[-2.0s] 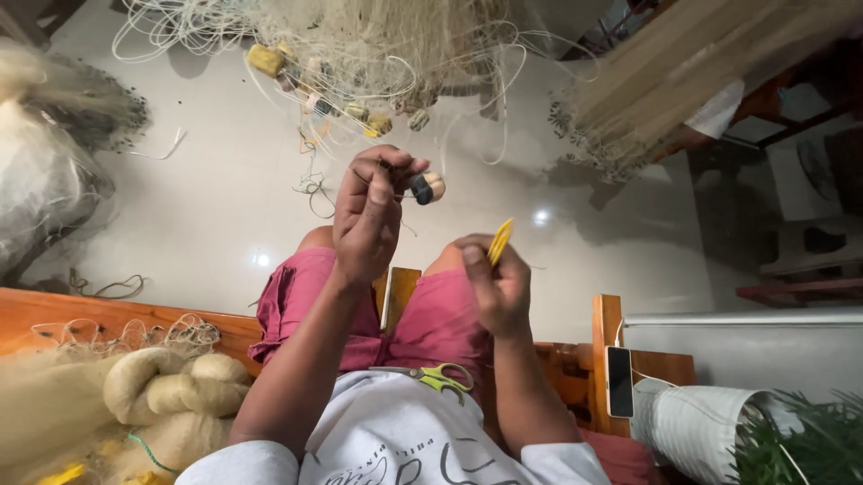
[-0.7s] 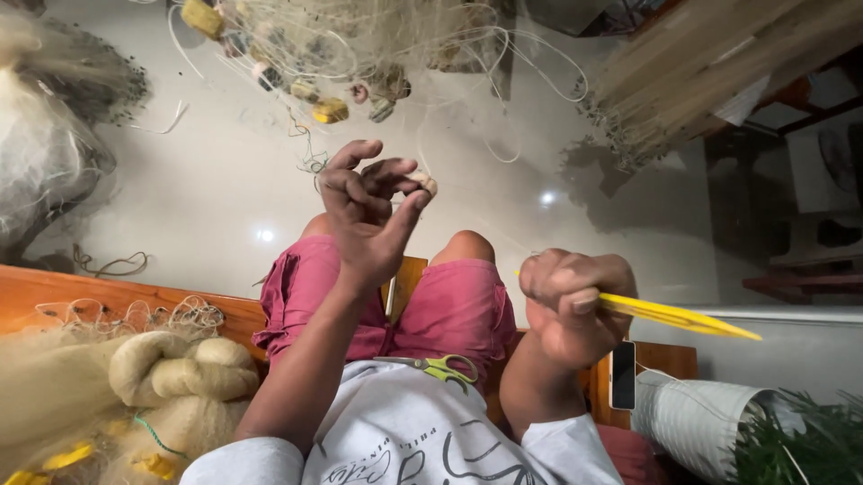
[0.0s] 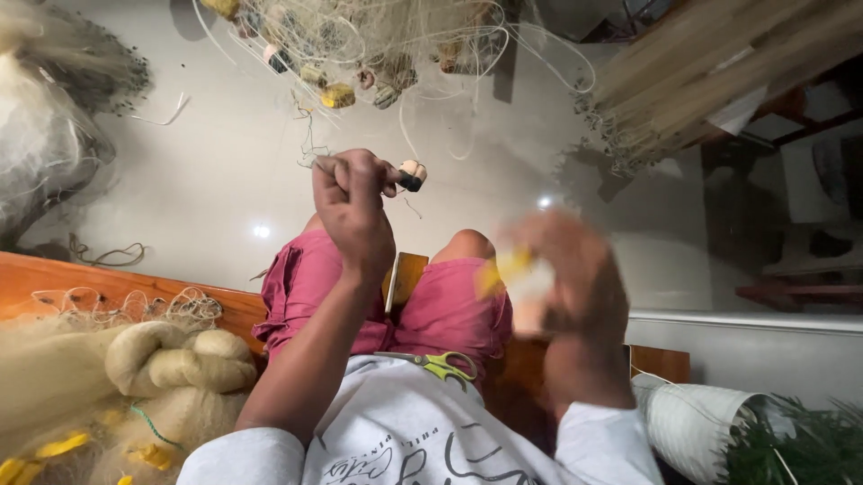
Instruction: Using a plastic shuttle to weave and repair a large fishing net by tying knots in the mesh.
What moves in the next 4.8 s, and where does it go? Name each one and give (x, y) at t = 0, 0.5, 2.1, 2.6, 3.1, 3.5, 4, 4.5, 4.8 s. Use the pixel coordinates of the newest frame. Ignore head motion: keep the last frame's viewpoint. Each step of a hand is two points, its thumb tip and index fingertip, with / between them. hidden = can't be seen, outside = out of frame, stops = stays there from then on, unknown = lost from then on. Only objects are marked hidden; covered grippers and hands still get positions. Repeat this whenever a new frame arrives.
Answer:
yellow plastic netting shuttle: (510, 267) (506, 116) (586, 61) hidden hidden hidden (639, 335) (503, 199) (480, 168)
black and beige net float: (411, 175) (412, 185) (423, 195) (431, 188) (439, 199) stops
left hand: (367, 160)/(353, 186) (360, 147)/(352, 181) (380, 197)/(369, 214) (389, 188)/(371, 213) (404, 198)/(380, 222) (407, 200)/(385, 218) (411, 210)/(406, 207) (354, 192)/(385, 202) (351, 184)/(385, 203)
right hand: (528, 318)/(499, 245) (449, 125)/(466, 111) (531, 54)/(520, 67) unknown

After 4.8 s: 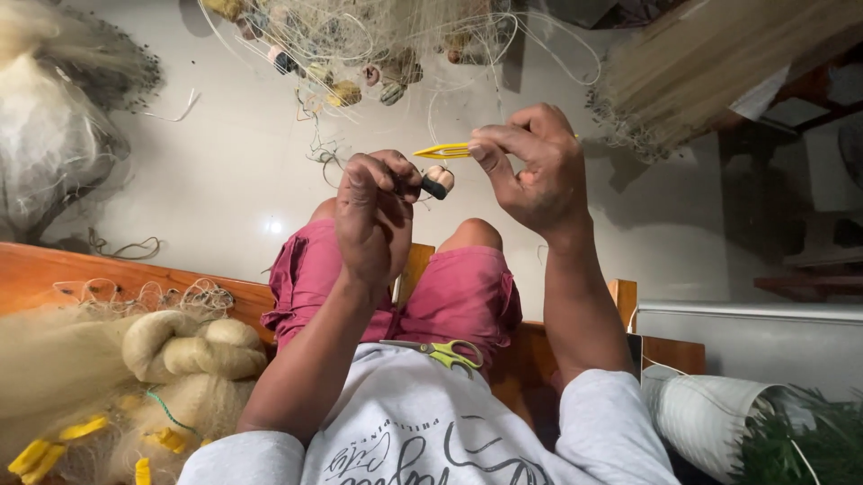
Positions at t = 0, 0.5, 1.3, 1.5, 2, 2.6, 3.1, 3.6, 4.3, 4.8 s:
yellow plastic netting shuttle: (479, 148) (414, 177) (559, 348) (627, 338) (633, 230) (466, 171) (475, 170) (457, 171) (474, 152) (465, 151)
black and beige net float: (437, 182) (436, 177) (434, 170) (436, 172) (425, 165) (431, 177) (443, 175) (421, 178) (434, 172) (432, 168)
left hand: (349, 167)/(384, 185) (336, 170)/(412, 185) (413, 182)/(396, 178) (427, 174)/(395, 177) (394, 152)/(365, 162) (388, 140)/(377, 123) (363, 130)/(378, 137) (350, 138)/(357, 140) (375, 146)/(367, 154) (381, 151)/(371, 156)
right hand: (475, 144)/(472, 134) (423, 187)/(419, 160) (526, 364)/(493, 341) (571, 351)/(545, 311) (571, 217)/(562, 226) (442, 167)/(432, 158) (456, 165)/(443, 157) (439, 168)/(421, 161) (495, 156)/(459, 134) (466, 153)/(465, 139)

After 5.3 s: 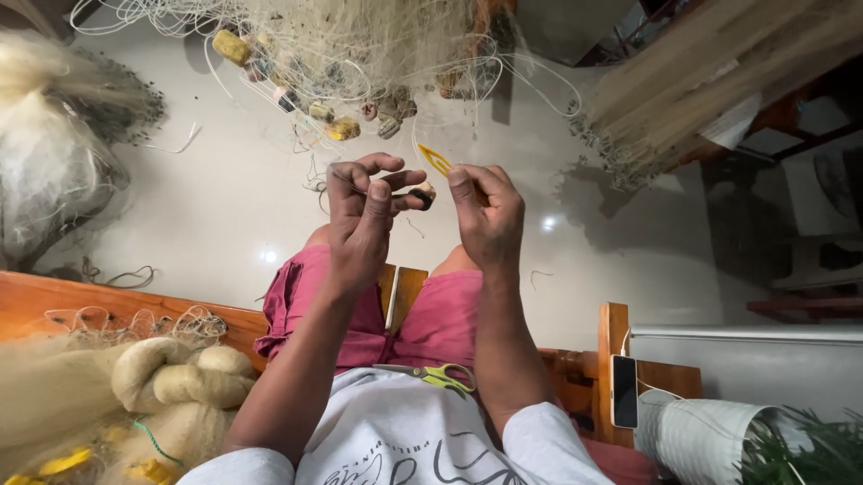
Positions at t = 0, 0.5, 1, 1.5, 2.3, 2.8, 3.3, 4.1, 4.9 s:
yellow plastic netting shuttle: (449, 171) (487, 193) (623, 244) (505, 248) (450, 203) (450, 192) (514, 204) (405, 316) (461, 325)
black and beige net float: (422, 197) (444, 199) (446, 193) (433, 188) (411, 209) (425, 196) (411, 186) (408, 204) (380, 185)
left hand: (380, 182)/(373, 185) (416, 193)/(408, 195) (412, 187)/(401, 191) (409, 187)/(382, 190) (373, 196)/(361, 214) (375, 179)/(385, 193) (376, 176)/(362, 195) (372, 200)/(357, 219) (388, 195)/(332, 201)
right hand: (456, 171)/(451, 167) (475, 179)/(479, 162) (629, 260)/(616, 231) (491, 266)/(485, 253) (453, 200)/(454, 201) (443, 196)/(451, 153) (502, 220)/(496, 206) (387, 309)/(378, 302) (430, 320)/(421, 294)

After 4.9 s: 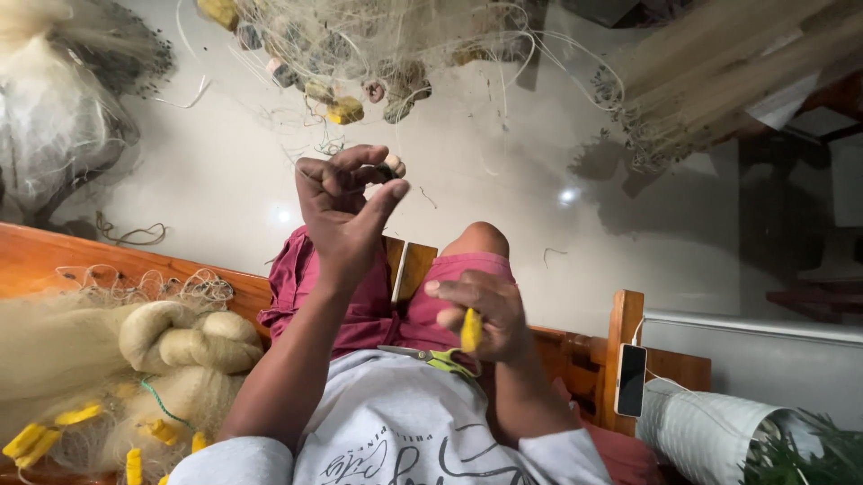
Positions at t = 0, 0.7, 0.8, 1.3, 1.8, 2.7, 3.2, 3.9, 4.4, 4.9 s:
yellow plastic netting shuttle: (472, 325) (468, 120) (466, 118) (481, 130) (530, 224) (438, 277) (489, 94) (486, 95) (394, 152) (592, 191)
black and beige net float: (392, 168) (405, 153) (410, 151) (436, 163) (420, 164) (411, 155) (396, 155) (412, 162) (417, 160) (421, 158)
left hand: (401, 180)/(339, 184) (377, 107)/(350, 149) (380, 109)/(353, 148) (421, 129)/(389, 164) (406, 139)/(379, 165) (407, 145)/(374, 162) (373, 118)/(361, 170) (381, 119)/(370, 162) (415, 145)/(386, 166) (409, 130)/(392, 173)
right hand: (440, 317)/(431, 288) (473, 116)/(479, 102) (467, 111)/(473, 99) (460, 141)/(460, 103) (513, 239)/(517, 228) (463, 286)/(434, 244) (474, 94)/(500, 79) (473, 88)/(491, 80) (403, 164)/(400, 109) (581, 219)/(558, 206)

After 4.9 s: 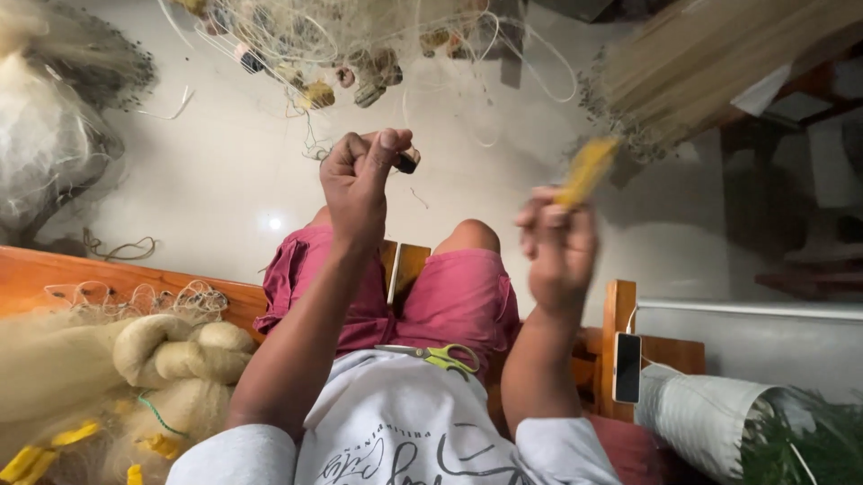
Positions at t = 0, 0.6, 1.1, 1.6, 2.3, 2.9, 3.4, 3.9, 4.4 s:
yellow plastic netting shuttle: (577, 183) (462, 262) (482, 95) (506, 177) (453, 292) (527, 258) (387, 218) (347, 192) (348, 192)
black and beige net float: (407, 159) (408, 161) (411, 168) (406, 161) (405, 163) (404, 165) (427, 168) (396, 149) (398, 150)
left hand: (393, 131)/(379, 175) (392, 133)/(372, 176) (395, 143)/(372, 183) (388, 130)/(372, 177) (400, 134)/(359, 176) (400, 178)/(369, 194) (391, 178)/(405, 188) (323, 145)/(345, 170) (330, 149)/(349, 169)
right hand: (568, 211)/(545, 199) (438, 271)/(434, 252) (439, 107)/(439, 116) (477, 182)/(476, 182) (430, 291)/(417, 284) (481, 256)/(471, 245) (405, 249)/(399, 220) (449, 357)/(443, 348) (462, 370)/(447, 341)

